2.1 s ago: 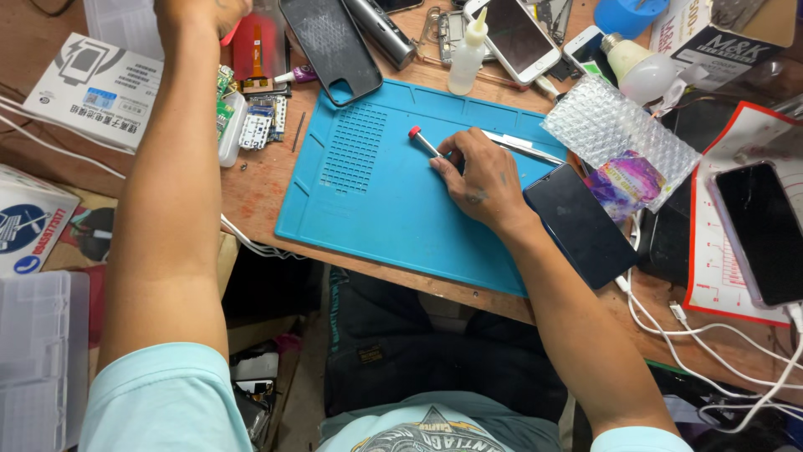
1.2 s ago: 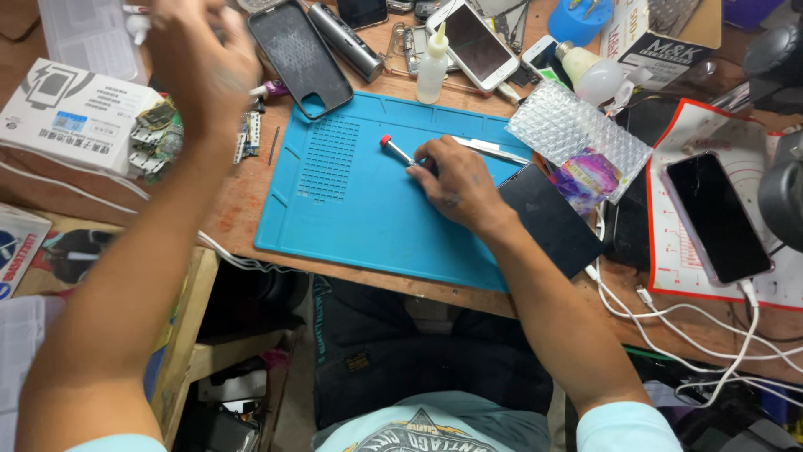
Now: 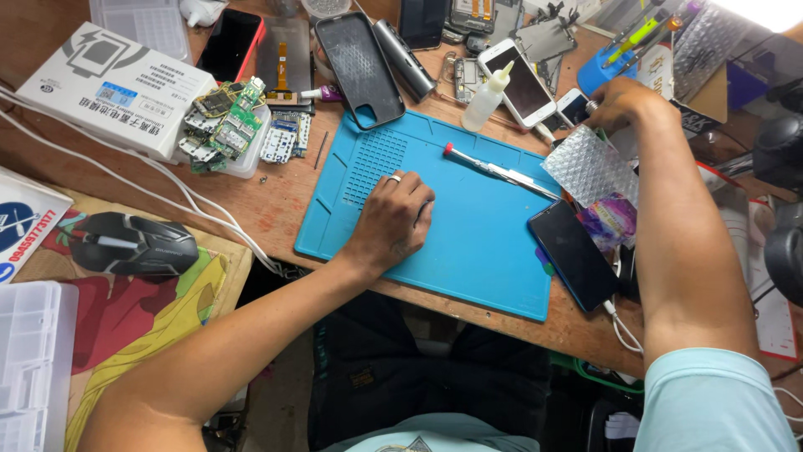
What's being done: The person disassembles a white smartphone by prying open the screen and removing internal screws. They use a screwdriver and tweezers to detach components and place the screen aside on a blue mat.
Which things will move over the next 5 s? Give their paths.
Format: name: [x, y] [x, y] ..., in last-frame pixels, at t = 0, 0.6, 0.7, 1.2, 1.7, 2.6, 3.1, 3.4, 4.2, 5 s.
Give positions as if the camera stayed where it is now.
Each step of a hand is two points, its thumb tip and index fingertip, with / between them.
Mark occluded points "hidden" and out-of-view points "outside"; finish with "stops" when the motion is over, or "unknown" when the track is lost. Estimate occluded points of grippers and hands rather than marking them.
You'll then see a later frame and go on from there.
white smartphone with opening screen: [575, 108] [575, 108] [581, 99] [623, 62] [485, 221] [446, 223] [437, 222] stops
bubble wrap pouch: [590, 169] [590, 169] [590, 169] [590, 169] [590, 169] [590, 169] [590, 169] [592, 163] [627, 103] [615, 141]
left hand: [428, 207]/[426, 206] [429, 207]/[427, 208] [430, 206]/[428, 206] [431, 204]/[428, 204] [443, 216]/[436, 173] [435, 226]/[413, 196] [446, 250]/[412, 198] [446, 251]/[412, 197] [445, 260]/[421, 203] [450, 262]/[422, 206]
right hand: [578, 129]/[587, 109] [577, 123]/[586, 102] [578, 114]/[588, 96] [622, 64]/[635, 55] [483, 209]/[467, 182] [443, 249]/[444, 199] [591, 218]/[623, 142] [609, 195]/[626, 147] [636, 159]/[620, 152] [658, 75]/[665, 69]

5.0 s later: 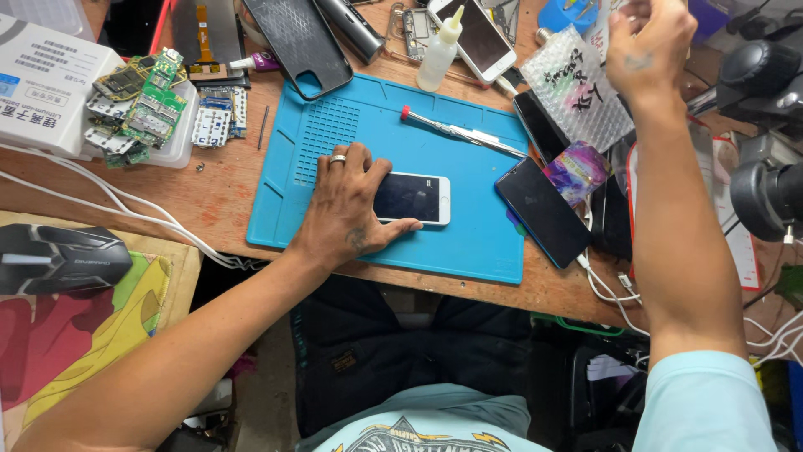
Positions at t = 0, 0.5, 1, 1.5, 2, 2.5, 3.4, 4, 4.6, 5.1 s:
white smartphone with opening screen: [397, 197] [398, 200] [400, 201] [405, 197] [399, 205] [407, 199] [405, 200] [404, 201] [406, 200] [413, 184]
orange-capped screwdriver: hidden hidden hidden [537, 124] [545, 177] [556, 154] outside outside outside outside
left hand: [418, 234]/[383, 177] [417, 239]/[384, 176] [416, 241]/[394, 175] [420, 232]/[396, 169] [421, 217]/[387, 183] [422, 220]/[402, 173] [429, 237]/[398, 179] [430, 237]/[395, 186] [429, 233]/[401, 177] [440, 221]/[403, 159]
right hand: [619, 18]/[625, 11] outside outside [524, 121]/[538, 115] [535, 187]/[562, 155] [542, 167]/[573, 144] outside outside [617, 17]/outside [469, 178]/[443, 136]

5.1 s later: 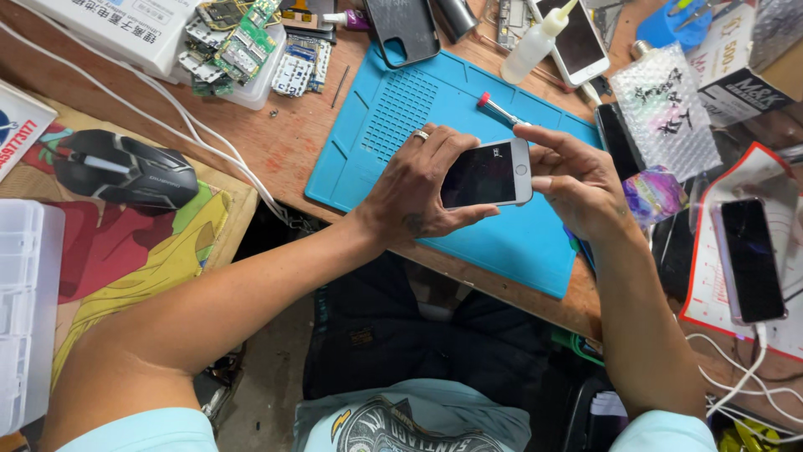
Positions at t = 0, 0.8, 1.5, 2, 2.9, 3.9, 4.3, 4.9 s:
white smartphone with opening screen: [477, 176] [478, 183] [474, 187] [475, 183] [443, 180] [450, 172] [464, 172] [471, 170]
left hand: [496, 221]/[473, 147] [494, 228]/[479, 154] [491, 230]/[477, 155] [491, 225]/[482, 152] [476, 220]/[483, 188] [462, 207]/[501, 167] [443, 204]/[492, 150] [448, 195]/[485, 159]
right hand: [539, 182]/[520, 131] [538, 205]/[521, 149] [531, 204]/[515, 152] [524, 201]/[509, 148] [505, 203]/[494, 153] [513, 187]/[497, 143] [510, 191]/[499, 139] [514, 187]/[501, 138]

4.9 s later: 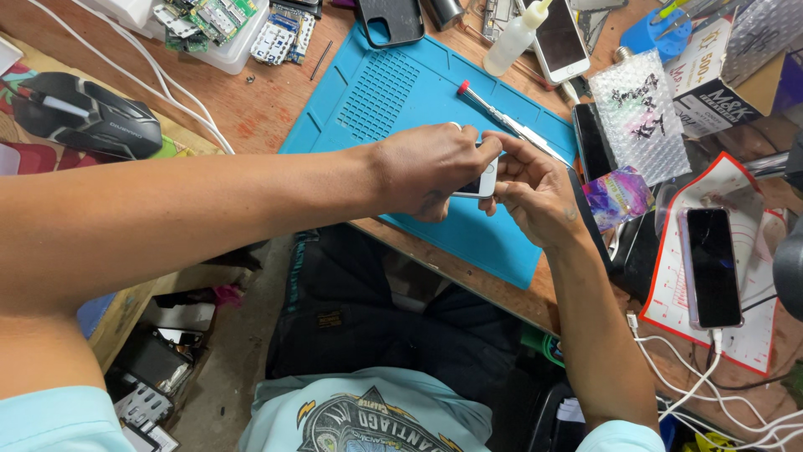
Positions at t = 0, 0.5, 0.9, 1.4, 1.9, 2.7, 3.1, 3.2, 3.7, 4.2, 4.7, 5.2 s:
white smartphone with opening screen: [454, 168] [442, 164] [465, 156] [458, 123] [435, 123] [437, 122] [455, 111] [452, 113] [454, 117] [456, 120] [469, 139] [471, 178]
left hand: [429, 191]/[468, 158] [436, 205]/[476, 162] [430, 185]/[488, 128] [440, 114]/[393, 62] [458, 91]/[407, 76] [471, 114]/[426, 44] [465, 159]/[411, 49] [467, 172]/[418, 53] [459, 192]/[437, 60] [450, 199]/[443, 66] [466, 211]/[447, 91] [441, 197]/[455, 90]
right hand: [496, 188]/[486, 139] [499, 181]/[486, 140] [499, 185]/[497, 136] [489, 178]/[520, 130] [461, 188]/[477, 155] [463, 196]/[477, 167] [475, 185]/[506, 160] [474, 187]/[503, 162] [453, 193]/[493, 168] [444, 203]/[476, 172] [473, 183]/[478, 146] [501, 175]/[481, 152]

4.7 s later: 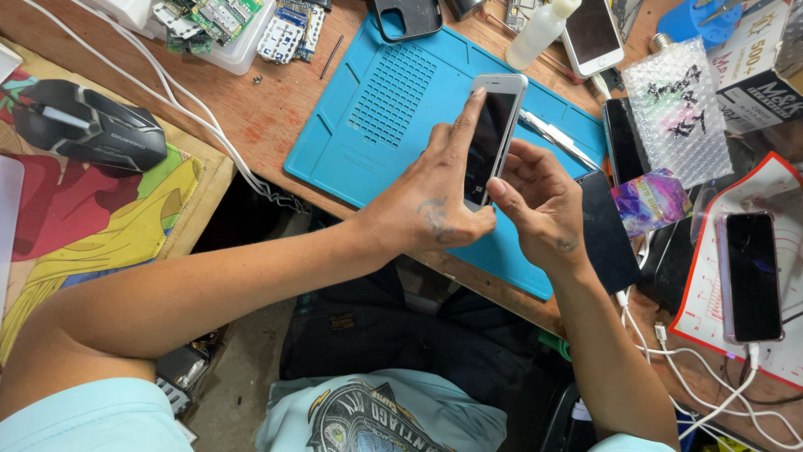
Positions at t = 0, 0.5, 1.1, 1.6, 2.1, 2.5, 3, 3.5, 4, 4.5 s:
white smartphone with opening screen: [491, 138] [492, 177] [482, 199] [486, 198] [499, 194] [501, 190] [494, 187] [481, 188] [473, 187] [471, 181]
left hand: [484, 218]/[469, 85] [457, 200]/[478, 83] [431, 217]/[447, 160] [428, 220]/[443, 164] [434, 224]/[443, 166] [457, 211]/[471, 151] [466, 219]/[475, 144] [447, 220]/[464, 143] [451, 225]/[461, 149] [453, 234]/[463, 153]
right hand: [493, 186]/[501, 145] [525, 174]/[504, 149] [478, 244]/[489, 173] [490, 233]/[494, 166] [502, 220]/[515, 163] [494, 213]/[531, 143] [504, 233]/[576, 115] [461, 242]/[489, 161] [436, 250]/[467, 156] [435, 233]/[469, 165]

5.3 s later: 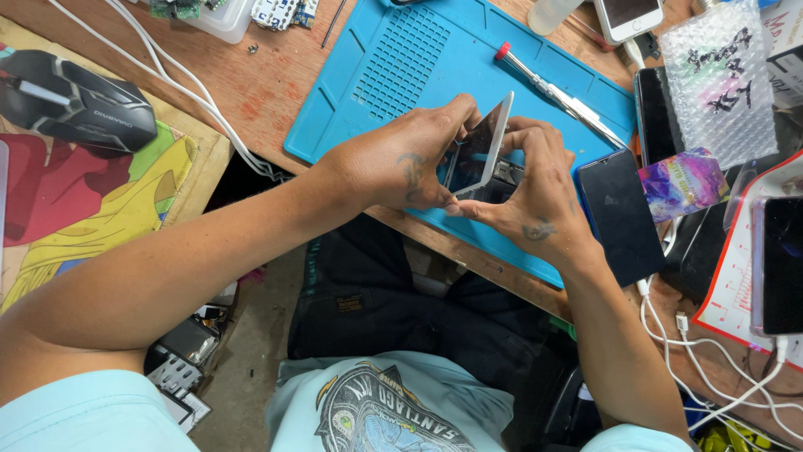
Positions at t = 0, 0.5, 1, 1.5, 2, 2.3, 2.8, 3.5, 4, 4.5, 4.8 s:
left hand: [459, 221]/[470, 136] [458, 218]/[469, 137] [457, 216]/[470, 138] [462, 220]/[477, 136] [460, 216]/[474, 137] [458, 210]/[473, 131] [459, 207]/[471, 133] [462, 211]/[474, 128] [459, 207]/[472, 127] [463, 209]/[471, 129] [450, 206]/[470, 131]
right hand: [447, 220]/[494, 152] [451, 219]/[492, 167] [447, 221]/[481, 166] [448, 225]/[482, 165] [446, 223]/[489, 167] [446, 223]/[484, 160] [448, 219]/[481, 165] [447, 220]/[476, 162] [445, 218]/[474, 165] [447, 216]/[480, 168] [449, 219]/[484, 158]

